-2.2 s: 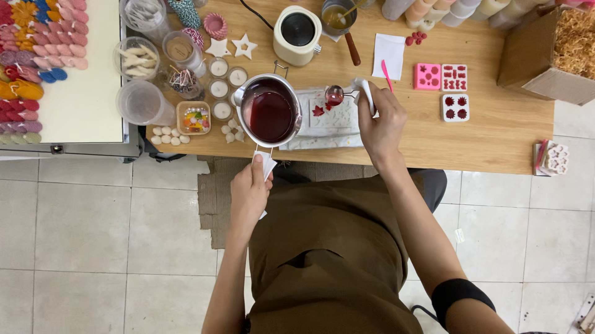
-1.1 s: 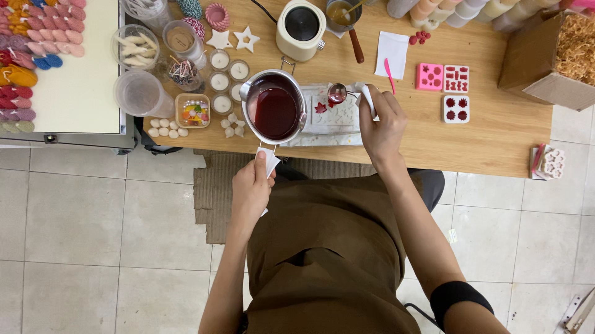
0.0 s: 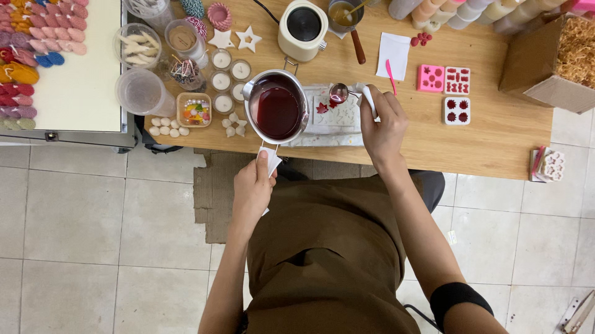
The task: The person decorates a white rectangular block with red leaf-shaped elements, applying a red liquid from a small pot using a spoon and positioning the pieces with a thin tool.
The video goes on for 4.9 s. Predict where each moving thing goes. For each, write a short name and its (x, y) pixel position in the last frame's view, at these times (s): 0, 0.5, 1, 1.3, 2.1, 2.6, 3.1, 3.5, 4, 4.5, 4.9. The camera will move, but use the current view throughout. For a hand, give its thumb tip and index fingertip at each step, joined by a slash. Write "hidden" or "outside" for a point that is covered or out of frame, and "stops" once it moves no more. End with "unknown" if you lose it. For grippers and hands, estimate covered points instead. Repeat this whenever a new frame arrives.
metal spoon with paper-wrapped handle: (343, 93) (344, 94) (357, 90) (361, 92) (356, 96) (358, 94) (357, 96) (357, 97) (358, 99) stops
right hand: (366, 97)/(366, 86) (371, 96)/(368, 83) (393, 85)/(390, 82) (394, 89)/(392, 81) (386, 97)/(381, 85) (381, 101)/(382, 91) (379, 108)/(378, 97) (372, 117)/(368, 104) (376, 126)/(361, 117) (374, 132)/(358, 122) (375, 134)/(360, 124)

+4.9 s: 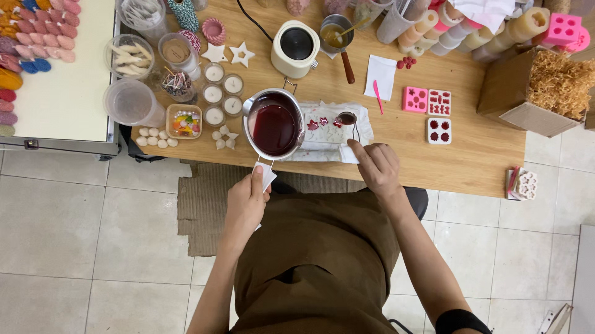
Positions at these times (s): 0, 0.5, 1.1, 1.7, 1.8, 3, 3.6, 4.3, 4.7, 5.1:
small steel pot with paper-wrapped handle: (274, 124) (286, 125) (301, 130) (300, 132) (298, 132) (288, 128) (289, 129) (288, 129) (289, 129) (283, 127)
metal spoon with paper-wrapped handle: (351, 120) (334, 109) (317, 130) (318, 130) (324, 128) (350, 113) stops
left hand: (258, 167)/(268, 193) (268, 168)/(276, 195) (279, 173)/(286, 198) (279, 174)/(285, 198) (277, 173)/(284, 199) (270, 171)/(279, 196) (270, 170)/(278, 195) stops
right hand: (366, 149)/(352, 140) (379, 116)/(374, 108) (336, 137)/(335, 125) (356, 123)/(354, 121) (368, 121)/(366, 122) (371, 122)/(372, 113) (368, 124)/(368, 115) (367, 126)/(367, 116) (367, 126)/(368, 116) (379, 118)/(378, 108)

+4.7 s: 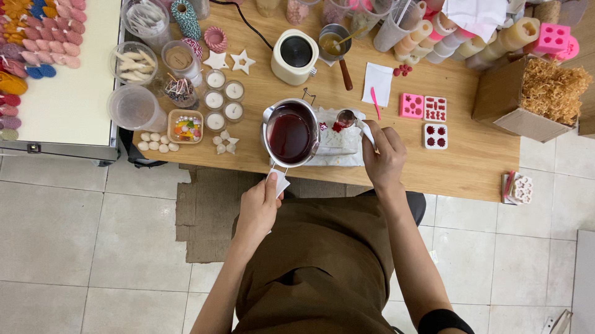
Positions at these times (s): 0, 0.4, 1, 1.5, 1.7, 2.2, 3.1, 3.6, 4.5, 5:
small steel pot with paper-wrapped handle: (291, 134) (285, 131) (280, 129) (281, 130) (281, 129) (281, 129) (281, 130) (295, 134) (293, 136) (276, 130)
metal spoon with paper-wrapped handle: (350, 119) (349, 118) (346, 121) (341, 118) (337, 127) (334, 129) (335, 115) (305, 131) (317, 133) (337, 130)
left hand: (271, 174)/(279, 198) (268, 172)/(276, 198) (264, 171)/(273, 197) (265, 172)/(274, 198) (264, 171)/(273, 196) (265, 171)/(273, 197) (264, 172)/(273, 197) (274, 176)/(279, 201) (273, 177)/(279, 203) (259, 173)/(269, 196)
right hand: (367, 131)/(368, 121) (379, 123)/(377, 113) (373, 128)/(371, 116) (367, 127)/(368, 117) (362, 137)/(363, 126) (348, 149)/(347, 139) (383, 120)/(377, 123) (321, 142)/(320, 124) (349, 121)/(348, 120) (363, 126)/(360, 114)

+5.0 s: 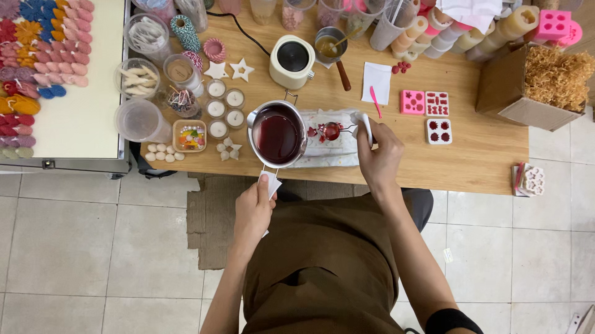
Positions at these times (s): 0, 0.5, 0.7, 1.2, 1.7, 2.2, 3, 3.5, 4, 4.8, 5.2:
metal spoon with paper-wrapped handle: (337, 131) (330, 131) (331, 130) (332, 130) (333, 130) (330, 123) (320, 128) (327, 133) stops
right hand: (362, 125)/(358, 114) (347, 140)/(346, 129) (346, 144)/(343, 132) (342, 151)/(340, 139) (348, 147)/(346, 136) (370, 124)/(369, 128) (361, 126)/(358, 127) (348, 149)/(344, 138) (345, 156)/(335, 148) (349, 165)/(329, 154) (349, 162)/(330, 155)

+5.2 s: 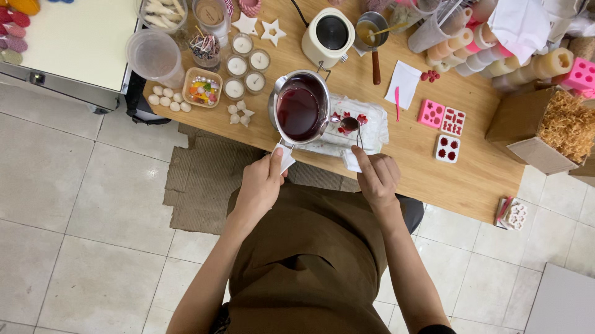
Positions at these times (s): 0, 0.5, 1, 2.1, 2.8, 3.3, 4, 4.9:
small steel pot with paper-wrapped handle: (299, 107) (301, 108) (303, 109) (323, 118) (303, 110) (287, 103) stops
metal spoon with paper-wrapped handle: (354, 125) (355, 123) (362, 113) (338, 117) (338, 110) (347, 120) stops
left hand: (280, 149)/(285, 174) (280, 150)/(285, 174) (281, 150)/(286, 176) (297, 158)/(298, 184) (279, 153)/(283, 179) (268, 145)/(274, 173) stops
right hand: (371, 158)/(357, 146) (370, 157)/(358, 146) (408, 129)/(403, 131) (358, 124)/(361, 112) (378, 107)/(375, 109) (378, 122)/(378, 114) (369, 129)/(371, 117) (366, 130)/(372, 120)

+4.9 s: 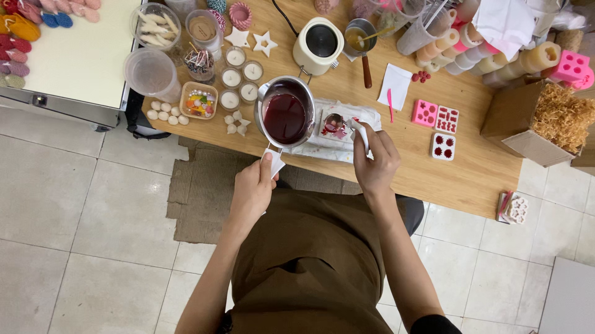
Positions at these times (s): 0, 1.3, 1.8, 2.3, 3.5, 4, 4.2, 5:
metal spoon with paper-wrapped handle: (339, 122) (356, 120) (371, 130) (368, 131) (368, 132) stops
right hand: (359, 133)/(364, 123) (394, 122)/(389, 127) (396, 141)/(398, 132) (385, 147)/(385, 138) (382, 153)/(380, 143) (381, 154)/(380, 146) (380, 155)/(380, 146) (380, 162)/(374, 150)

